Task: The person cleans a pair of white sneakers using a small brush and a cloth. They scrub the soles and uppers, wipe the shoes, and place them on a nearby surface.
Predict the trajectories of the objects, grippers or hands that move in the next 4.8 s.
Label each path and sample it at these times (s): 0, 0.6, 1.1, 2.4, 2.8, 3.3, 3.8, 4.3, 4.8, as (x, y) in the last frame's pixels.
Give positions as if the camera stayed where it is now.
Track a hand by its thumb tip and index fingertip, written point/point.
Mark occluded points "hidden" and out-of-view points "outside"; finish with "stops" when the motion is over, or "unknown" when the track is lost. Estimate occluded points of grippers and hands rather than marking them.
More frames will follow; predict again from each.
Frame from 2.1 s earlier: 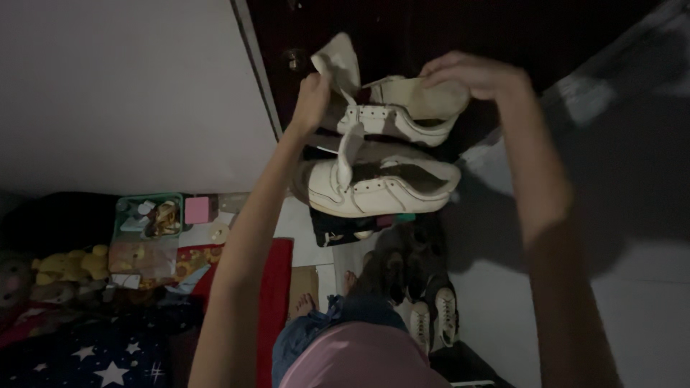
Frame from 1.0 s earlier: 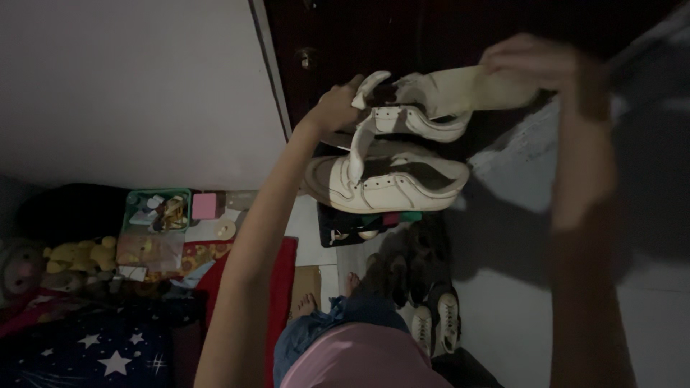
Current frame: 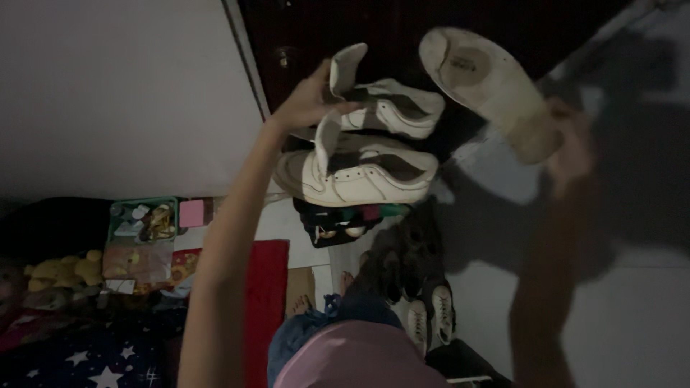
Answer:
worn insole with peeling beige lining: (491, 93) (400, 222) (337, 261) (286, 250) (298, 260) (303, 292) (308, 299) (341, 327) outside
small white wipe: hidden hidden hidden hidden hidden hidden hidden (361, 290) outside
left hand: (356, 110)/(344, 57) (375, 244)/(381, 213) (296, 265)/(328, 239) (240, 254)/(292, 222) (254, 249)/(308, 231) (262, 281)/(298, 264) (311, 295)/(315, 286) (345, 322)/(345, 306) outside/(404, 385)
right hand: (553, 121)/(548, 120) (454, 259)/(452, 243) (369, 277)/(371, 264) (346, 316)/(348, 305) (420, 133)/(417, 125) (391, 167)/(408, 168) (329, 215)/(320, 201) (369, 288)/(370, 282) outside

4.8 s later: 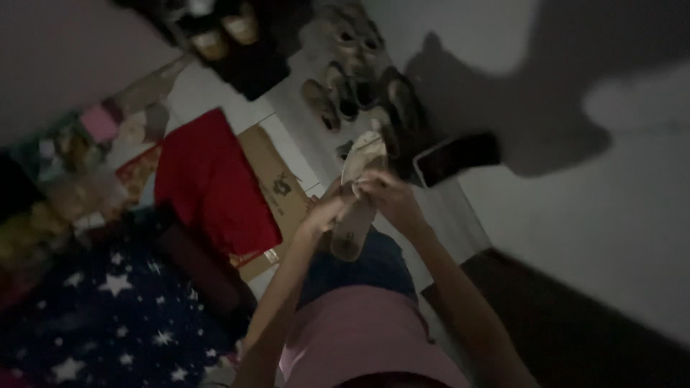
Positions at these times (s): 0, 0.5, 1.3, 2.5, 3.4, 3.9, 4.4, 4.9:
worn insole with peeling beige lining: (358, 196) (403, 207) (435, 213) (408, 145) (424, 207) (434, 207) (444, 203) (437, 203)
small white wipe: (358, 189) (487, 150) (493, 156) (453, 187) (433, 209) (470, 175) (505, 142) (485, 164)
left hand: (357, 194)/(351, 176) (410, 208)/(396, 185) (441, 209)/(438, 187) (401, 142)/(410, 131) (422, 211)/(425, 175) (422, 214)/(429, 175) (430, 205)/(447, 162) (427, 209)/(428, 169)
right hand: (364, 190)/(360, 184) (494, 151)/(493, 148) (498, 159)/(500, 154) (458, 188)/(454, 182) (438, 206)/(436, 201) (441, 208)/(436, 203) (512, 142)/(511, 135) (495, 170)/(494, 165)

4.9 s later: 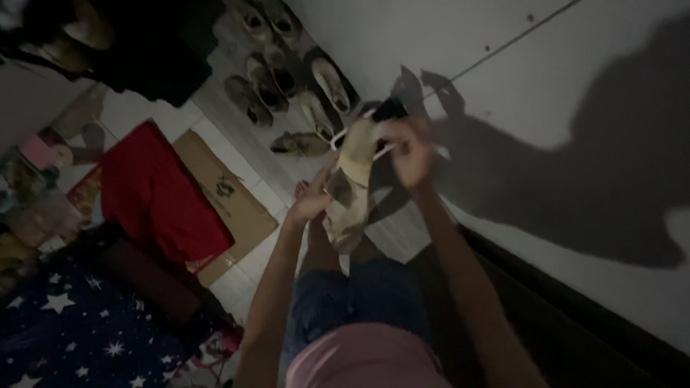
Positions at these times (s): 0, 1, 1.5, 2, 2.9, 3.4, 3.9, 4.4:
worn insole with peeling beige lining: (351, 183) (355, 197) (353, 205) (331, 172) (336, 157) (313, 148) (292, 117) (329, 181)
small white wipe: (381, 131) (382, 164) (401, 111) (344, 234) (329, 170) (363, 197) (372, 199) hidden
left hand: (336, 192)/(339, 150) (348, 194)/(349, 178) (348, 208)/(343, 179) (326, 176)/(312, 156) (316, 159)/(341, 153) (307, 148)/(326, 135) (299, 154)/(285, 131) (336, 188)/(387, 194)
right hand: (394, 135)/(390, 130) (389, 158)/(386, 148) (402, 129)/(399, 114) (347, 229)/(340, 227) (348, 171)/(344, 162) (377, 198)/(369, 192) (385, 199)/(381, 197) (392, 200)/(380, 179)

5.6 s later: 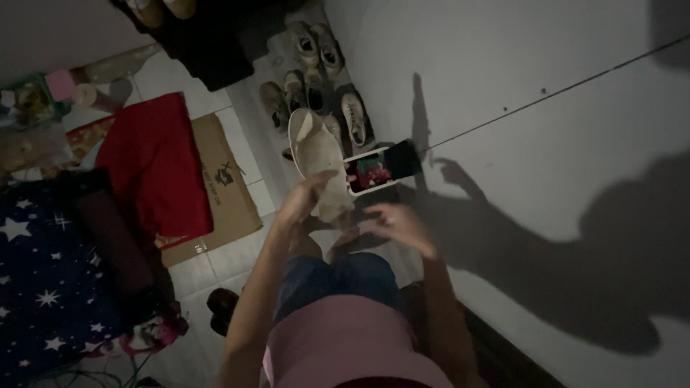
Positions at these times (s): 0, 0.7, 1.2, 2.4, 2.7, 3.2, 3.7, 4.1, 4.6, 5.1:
worn insole with peeling beige lining: (320, 167) (339, 193) (336, 224) (235, 134) (202, 85) (124, 21) outside outside stops
left hand: (323, 175)/(336, 169) (343, 202)/(352, 197) (338, 224)/(352, 217) (238, 149)/(245, 137) (210, 117)/(205, 104) (124, 10)/(131, 8) (109, 11)/outside (91, 25)/(96, 26) (106, 30)/(117, 31) (120, 58)/(128, 55)
right hand: (367, 227)/(363, 210) (366, 180)/(364, 173) (356, 191)/(353, 186) (254, 121)/(256, 128) (219, 63)/(226, 77) (207, 49)/(212, 56) outside outside outside outside

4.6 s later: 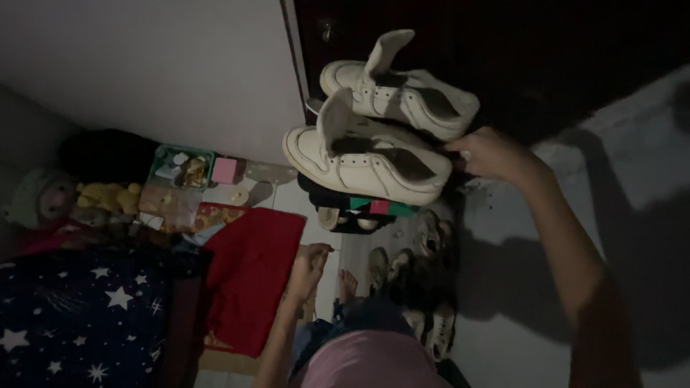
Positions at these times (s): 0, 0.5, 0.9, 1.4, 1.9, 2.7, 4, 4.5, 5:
smooth insole with white and green underside: (431, 141) (414, 118) (524, 158) (476, 366) outside outside outside outside outside
left hand: (326, 251)/(330, 248) (323, 275)/(328, 270) (333, 308)/(339, 297) outside/(481, 374) outside outside outside outside outside
right hand: (460, 167)/(443, 148) (473, 137)/(470, 122) (574, 234)/(566, 248) outside outside outside outside outside outside

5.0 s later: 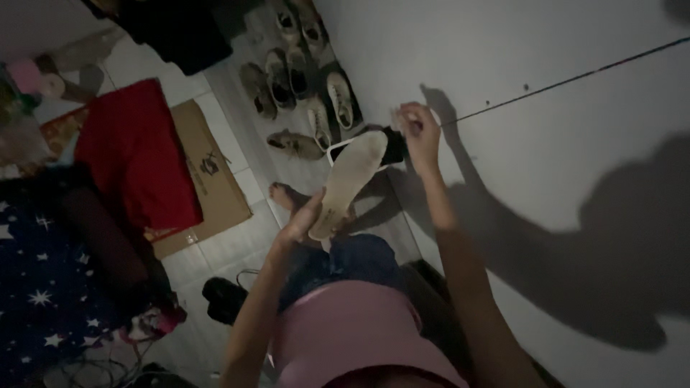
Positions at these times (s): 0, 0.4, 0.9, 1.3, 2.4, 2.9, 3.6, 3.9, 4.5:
smooth insole with white and green underside: (348, 183) (350, 192) (337, 194) (330, 175) (337, 133) (317, 124) (357, 160) (359, 175) (359, 165)
small white wipe: (398, 119) (378, 150) (362, 154) (362, 157) (364, 164) (368, 176) (386, 136) (385, 143) (384, 156)
left hand: (324, 189)/(349, 211) (323, 195)/(345, 211) (311, 199)/(335, 208) (310, 189)/(338, 199) (321, 145)/(350, 146) (302, 146)/(333, 140) (350, 192)/(353, 178) stops
right hand: (407, 118)/(406, 114) (380, 147)/(376, 141) (368, 152)/(367, 147) (358, 168)/(358, 166) (370, 172)/(370, 163) (373, 185)/(372, 179) (393, 152)/(391, 137) (396, 150)/(397, 145) (382, 154)/(379, 158)

